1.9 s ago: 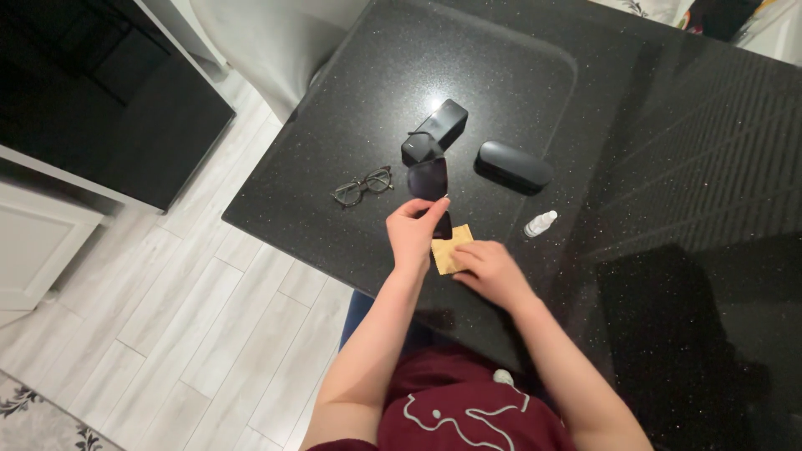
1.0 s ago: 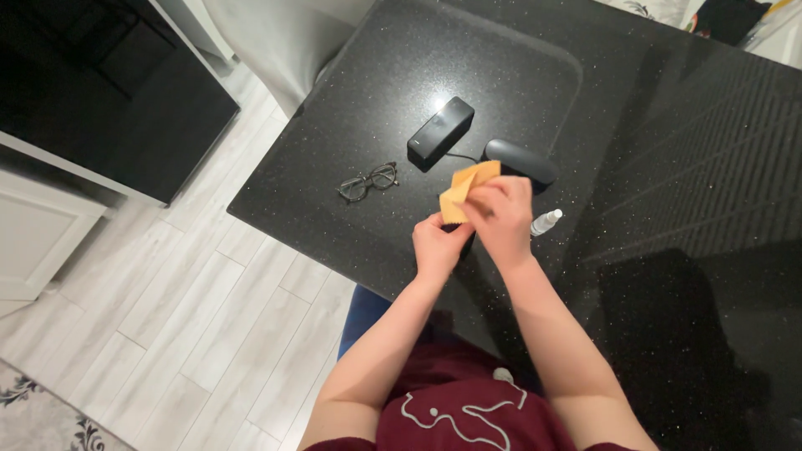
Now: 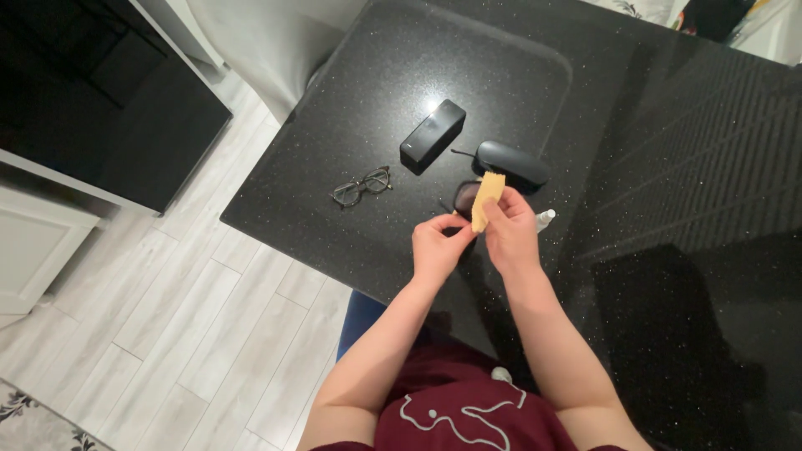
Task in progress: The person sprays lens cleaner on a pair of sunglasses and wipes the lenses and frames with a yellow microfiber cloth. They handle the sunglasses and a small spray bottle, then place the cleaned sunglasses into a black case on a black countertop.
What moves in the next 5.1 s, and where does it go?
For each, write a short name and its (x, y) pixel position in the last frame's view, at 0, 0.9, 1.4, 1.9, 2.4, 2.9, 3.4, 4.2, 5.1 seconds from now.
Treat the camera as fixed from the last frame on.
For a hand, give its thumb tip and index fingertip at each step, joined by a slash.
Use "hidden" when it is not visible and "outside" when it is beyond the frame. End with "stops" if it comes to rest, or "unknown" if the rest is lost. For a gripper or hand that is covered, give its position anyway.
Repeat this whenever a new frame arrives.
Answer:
dark sunglasses: (465, 215) (473, 230) (448, 206) (440, 199) (441, 198) (430, 197) (434, 194) (461, 221) (457, 231)
yellow microfiber cloth: (487, 200) (487, 204) (505, 194) (453, 223) (462, 199) (461, 211) (451, 219) (468, 177) (461, 203)
left hand: (476, 231)/(471, 228) (486, 235)/(479, 238) (465, 207)/(464, 215) (420, 192)/(456, 182) (404, 195)/(452, 170) (391, 199)/(439, 170) (398, 193)/(442, 169) (432, 209)/(480, 225) (430, 217)/(469, 241)
right hand: (479, 198)/(487, 191) (486, 207)/(480, 196) (513, 201)/(509, 190) (452, 235)/(444, 221) (465, 207)/(462, 196) (464, 221)/(459, 213) (447, 227)/(440, 223) (469, 184)/(469, 177) (461, 214)/(455, 212)

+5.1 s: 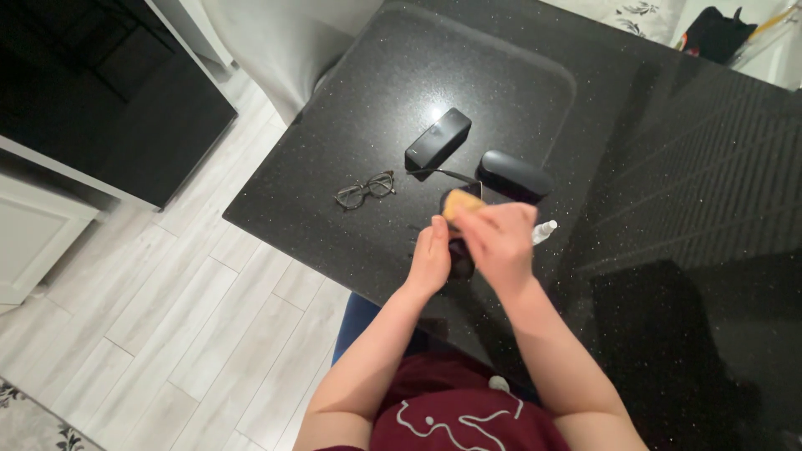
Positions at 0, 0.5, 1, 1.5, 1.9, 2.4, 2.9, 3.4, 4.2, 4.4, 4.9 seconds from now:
dark sunglasses: (457, 232) (465, 231) (467, 234) (476, 242) (476, 244) (476, 246) (478, 244) (481, 246) (465, 233) stops
yellow microfiber cloth: (462, 204) (488, 205) (484, 198) (463, 201) (476, 190) (464, 197) (485, 188) (460, 199) (478, 204) (464, 207) (465, 202)
left hand: (431, 218)/(469, 242) (444, 217)/(467, 213) (451, 226)/(473, 212) (450, 219)/(479, 246) (452, 219)/(480, 246) (456, 219)/(486, 261) (450, 222)/(476, 211) (463, 226)/(482, 222) (450, 216)/(466, 200) (447, 218)/(468, 246) (450, 220)/(466, 249)
right hand: (462, 215)/(456, 213) (503, 199)/(495, 201) (480, 214)/(485, 207) (492, 228)/(483, 227) (492, 227)/(487, 223) (487, 235)/(484, 229) (502, 226)/(499, 217) (504, 227)/(489, 228) (487, 223)/(476, 206) (460, 226)/(452, 219) (458, 219)/(451, 211)

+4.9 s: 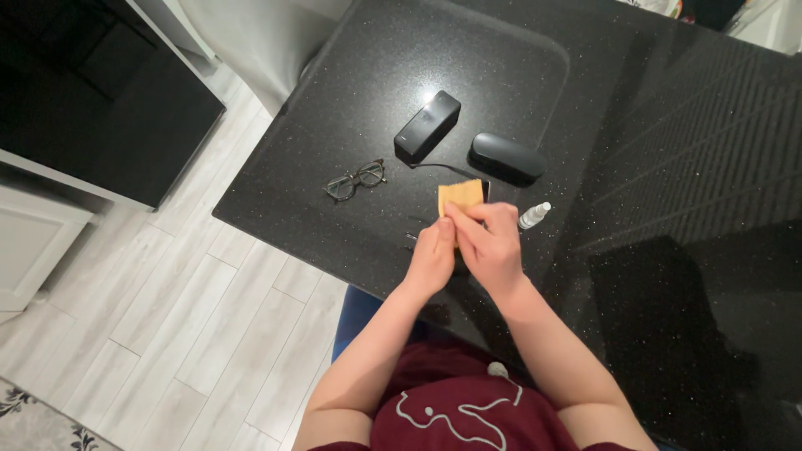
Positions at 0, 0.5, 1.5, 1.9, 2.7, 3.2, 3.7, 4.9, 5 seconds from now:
dark sunglasses: (460, 233) (432, 205) (429, 201) (429, 203) (429, 207) (435, 206) (437, 206) (470, 230) (473, 229)
yellow microfiber cloth: (460, 198) (456, 213) (451, 221) (459, 216) (448, 208) (468, 220) (467, 218) (552, 182) (519, 200)
left hand: (445, 217)/(463, 245) (390, 198)/(441, 198) (382, 192)/(453, 178) (385, 198)/(453, 186) (399, 199)/(433, 171) (398, 198)/(436, 169) (400, 195)/(440, 169) (465, 235)/(464, 230) (467, 234)/(466, 229)
right hand: (453, 215)/(446, 208) (452, 232)/(447, 229) (449, 239)/(442, 232) (457, 233)/(448, 224) (452, 219)/(444, 214) (476, 221)/(461, 217) (462, 230)/(464, 210) (566, 184)/(568, 181) (534, 204)/(531, 195)

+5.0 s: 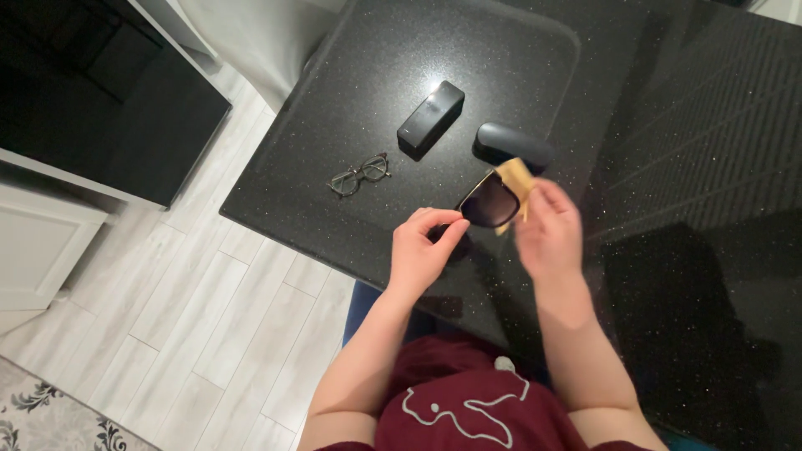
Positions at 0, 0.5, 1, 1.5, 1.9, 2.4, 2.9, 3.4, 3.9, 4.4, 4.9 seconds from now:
dark sunglasses: (469, 220) (476, 227) (481, 228) (480, 233) (482, 234) (482, 232) (484, 235) stops
yellow microfiber cloth: (516, 188) (467, 192) (472, 214) (465, 208) (514, 219) (527, 206) (528, 221) (509, 234) (501, 229) (487, 203) (518, 216)
left hand: (463, 225)/(462, 221) (468, 230)/(464, 229) (472, 231)/(470, 234) (474, 235)/(474, 245) (474, 237)/(473, 249) (473, 233)/(475, 241) (473, 235)/(477, 240) (478, 241)/(483, 243) (480, 241)/(483, 244) (478, 246)/(479, 253) (476, 241)/(476, 250)
right hand: (532, 192)/(529, 183) (494, 221)/(489, 209) (495, 221)/(491, 208) (513, 206)/(489, 199) (512, 220)/(505, 203) (501, 223)/(507, 195) (505, 221)/(509, 209) (482, 247)/(499, 228) (481, 246)/(499, 222) (490, 241)/(497, 211) (491, 242)/(511, 209)

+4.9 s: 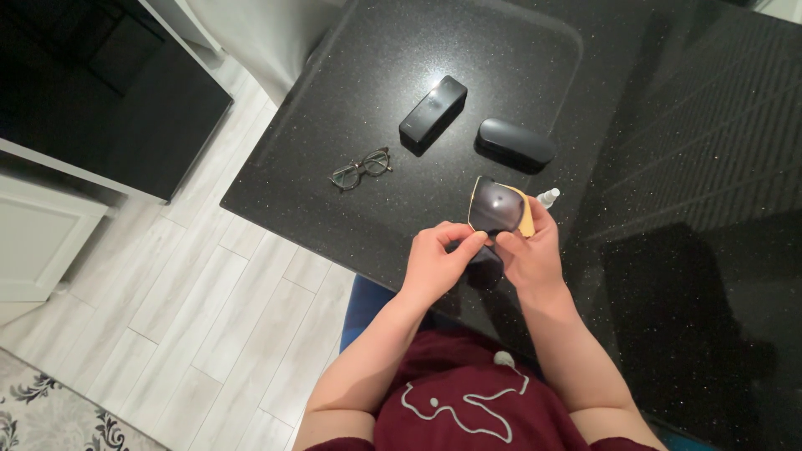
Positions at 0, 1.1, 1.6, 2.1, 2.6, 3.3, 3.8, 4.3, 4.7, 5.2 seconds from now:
dark sunglasses: (491, 236) (477, 229) (471, 221) (441, 204) (431, 200) (438, 203) (447, 208) (482, 184) (485, 196) (498, 209)
yellow microfiber cloth: (523, 214) (486, 187) (485, 177) (463, 223) (460, 208) (479, 229) (490, 210) (502, 190) (482, 198) (486, 200)
left hand: (480, 238)/(480, 247) (472, 232)/(472, 233) (465, 226)/(465, 230) (422, 195)/(439, 202) (410, 191)/(446, 179) (413, 192)/(451, 207) (415, 194)/(455, 208) (457, 205)/(462, 192) (471, 216)/(466, 203) (476, 220)/(473, 211)
right hand: (495, 239)/(516, 207) (477, 205)/(472, 199) (483, 186)/(473, 187) (464, 228)/(465, 220) (460, 219)/(455, 211) (487, 218)/(486, 213) (475, 239)/(471, 219) (492, 224)/(501, 199) (491, 235)/(491, 206) (475, 249)/(483, 225)

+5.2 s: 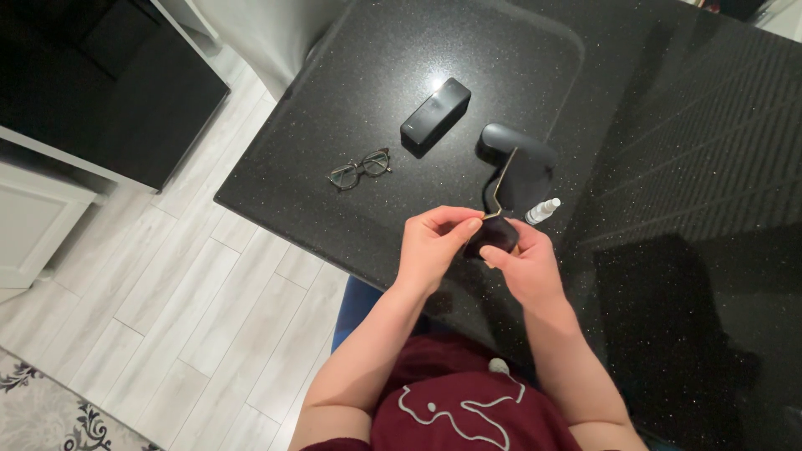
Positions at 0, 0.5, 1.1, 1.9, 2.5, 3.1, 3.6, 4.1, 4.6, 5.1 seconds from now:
dark sunglasses: (504, 214) (507, 200) (498, 197) (484, 208) (482, 210) (461, 201) (473, 209) (482, 222) (479, 233) (485, 232)
yellow microfiber cloth: (491, 204) (495, 207) (508, 244) (512, 238) (516, 234) (512, 237) (524, 212) (514, 224) (512, 230) (521, 227)
left hand: (481, 225)/(478, 215) (480, 234)/(477, 223) (479, 234)/(479, 228) (483, 213)/(484, 207) (482, 214)/(481, 212) (459, 207)/(462, 209) (483, 227)/(473, 213) (482, 248)/(472, 225) (486, 264)/(480, 229) (482, 262)/(471, 234)
right hand: (478, 254)/(487, 230) (495, 238)/(504, 215) (490, 230)/(505, 212) (482, 243)/(490, 229) (478, 247)/(496, 223) (515, 231)/(517, 222) (525, 219)/(533, 203) (516, 233)/(516, 216) (516, 243)/(512, 226) (518, 241)/(526, 225)

